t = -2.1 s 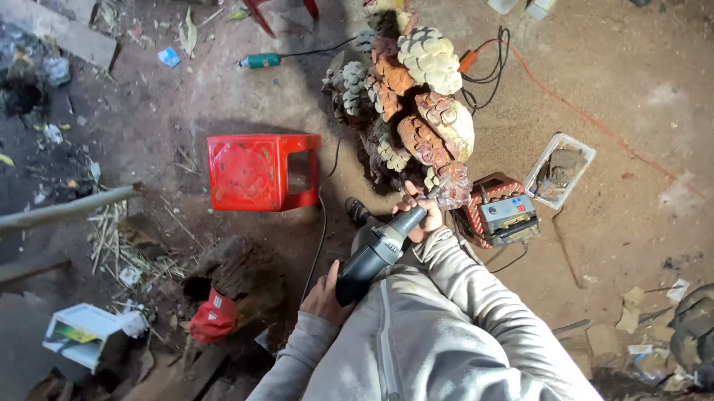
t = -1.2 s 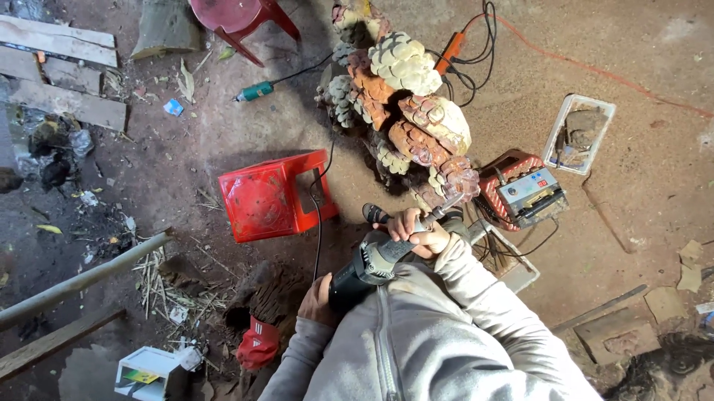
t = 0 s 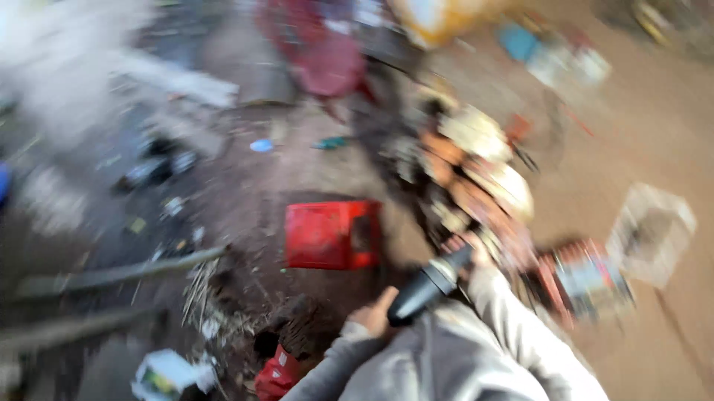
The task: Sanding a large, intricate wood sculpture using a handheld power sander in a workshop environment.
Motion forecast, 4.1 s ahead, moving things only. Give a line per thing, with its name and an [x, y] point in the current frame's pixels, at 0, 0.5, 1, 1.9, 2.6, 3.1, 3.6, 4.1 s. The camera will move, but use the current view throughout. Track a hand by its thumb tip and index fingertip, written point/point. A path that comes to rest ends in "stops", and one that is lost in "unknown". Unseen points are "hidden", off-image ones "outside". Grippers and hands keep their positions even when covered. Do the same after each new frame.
left hand: [407, 327]/[396, 290] [388, 331]/[383, 307] [409, 329]/[397, 305] [407, 335]/[391, 309] [415, 335]/[393, 309] [416, 336]/[394, 310] [413, 328]/[391, 303] [407, 326]/[386, 301]
right hand: [461, 234]/[463, 243] [460, 230]/[460, 238] [480, 223]/[473, 229] [456, 242]/[458, 249] [454, 239]/[456, 244] [453, 239]/[454, 241] [453, 234]/[455, 237] [448, 233]/[450, 237]

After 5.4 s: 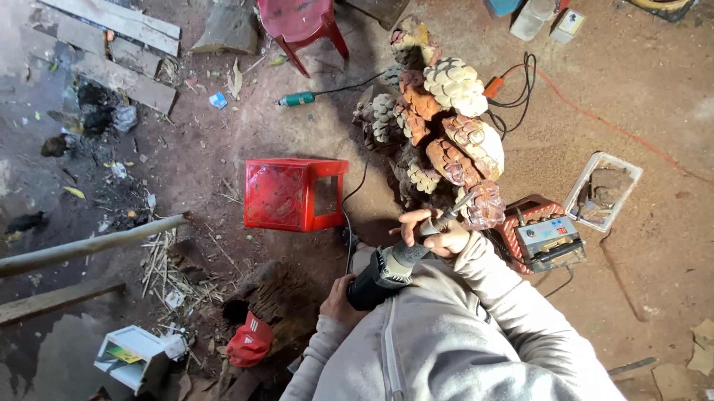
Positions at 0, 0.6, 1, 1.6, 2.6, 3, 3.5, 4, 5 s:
black and silver handheld power sander: [388, 268] [384, 255] [388, 250] [373, 248] [347, 209] [355, 195] [364, 192] [366, 200] [370, 211]
left hand: [374, 306]/[356, 277] [372, 302]/[352, 280] [376, 292]/[354, 273] [359, 293]/[340, 272] [313, 255]/[319, 204] [321, 236]/[328, 186] [331, 233]/[339, 182] [336, 243]/[342, 191] [343, 259]/[347, 205]
right hand: [427, 244]/[402, 220] [411, 205]/[410, 208] [414, 202]/[414, 203] [399, 199]/[397, 203] [392, 171]/[391, 177] [399, 160]/[397, 164] [405, 157]/[402, 160] [405, 161]/[403, 164] [407, 169]/[405, 171]

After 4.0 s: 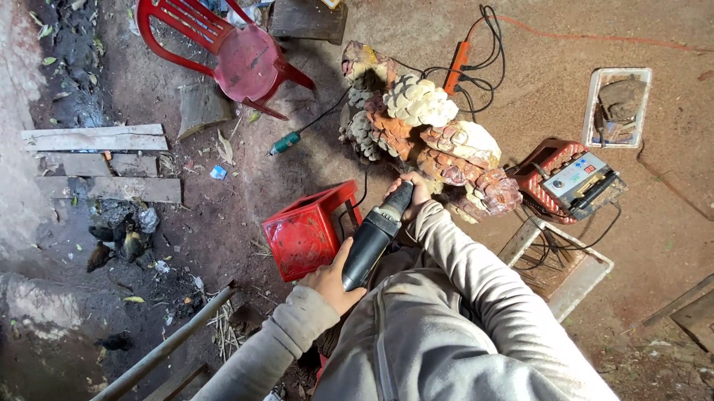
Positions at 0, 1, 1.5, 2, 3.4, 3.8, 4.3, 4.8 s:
black and silver handheld power sander: [377, 233] [386, 241] [390, 242] [393, 248] [385, 249] [380, 250] [384, 249] [394, 248]
left hand: [363, 291]/[350, 238] [375, 303]/[360, 249] [381, 303]/[364, 249] [383, 311]/[366, 258] [378, 307]/[361, 259] [374, 311]/[356, 260] [373, 308]/[356, 258] [386, 309]/[367, 260]
right hand: [400, 176]/[399, 181] [405, 182]/[404, 185] [408, 182]/[412, 187] [411, 188]/[415, 193] [400, 190]/[404, 193] [395, 191]/[399, 193] [405, 191]/[407, 195] [410, 190]/[413, 194]

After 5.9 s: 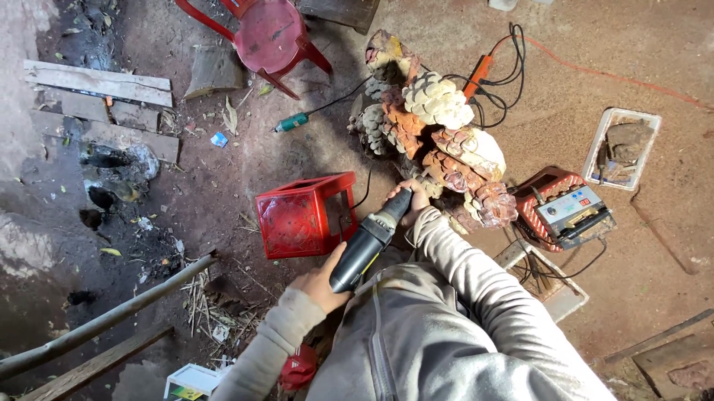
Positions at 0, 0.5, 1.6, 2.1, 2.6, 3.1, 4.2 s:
black and silver handheld power sander: [371, 237] [368, 226] [377, 242] [381, 247] [384, 251] stops
left hand: [351, 294]/[345, 244] [341, 279]/[340, 227] [356, 299]/[348, 248] [363, 306]/[354, 255] [368, 309]/[356, 260] [374, 313]/[362, 262] [368, 313]/[359, 264]
right hand: [398, 184]/[397, 188] [400, 178]/[399, 181] [404, 188]/[405, 194] [405, 192]/[406, 197] [406, 194]/[408, 199] [411, 196]/[412, 202] [411, 199]/[413, 204]

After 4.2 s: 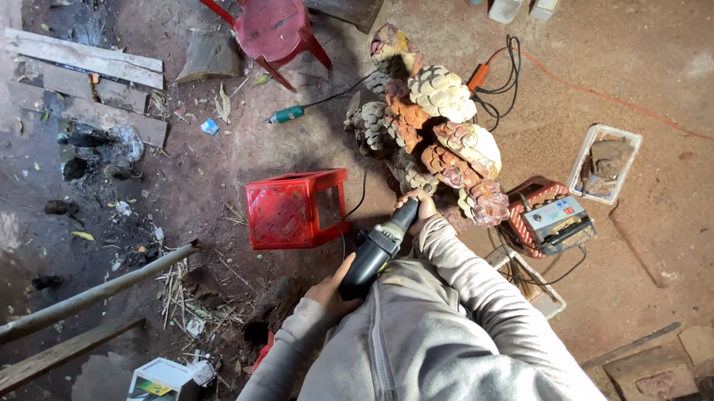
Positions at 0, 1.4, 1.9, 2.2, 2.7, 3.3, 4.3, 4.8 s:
black and silver handheld power sander: [379, 246] [380, 250] [384, 249] [386, 248] [386, 249] [387, 251] [394, 247] [386, 258]
left hand: [360, 302]/[353, 253] [369, 300]/[354, 256] [376, 303]/[359, 259] [378, 304]/[361, 259] [378, 305]/[361, 260] [377, 308]/[361, 262] [379, 305]/[359, 265] [376, 309]/[356, 272]

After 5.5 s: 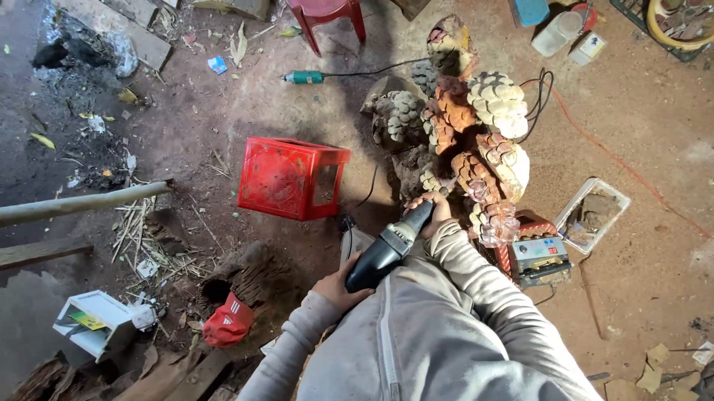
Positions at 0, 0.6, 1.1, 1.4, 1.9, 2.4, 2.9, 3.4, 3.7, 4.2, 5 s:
left hand: [373, 293]/[360, 253] [374, 288]/[360, 250] [372, 289]/[359, 248] [376, 289]/[363, 248] [380, 288]/[366, 248] [376, 286]/[363, 247] [364, 296]/[350, 257] [359, 287]/[350, 242] [360, 286]/[353, 240] stops

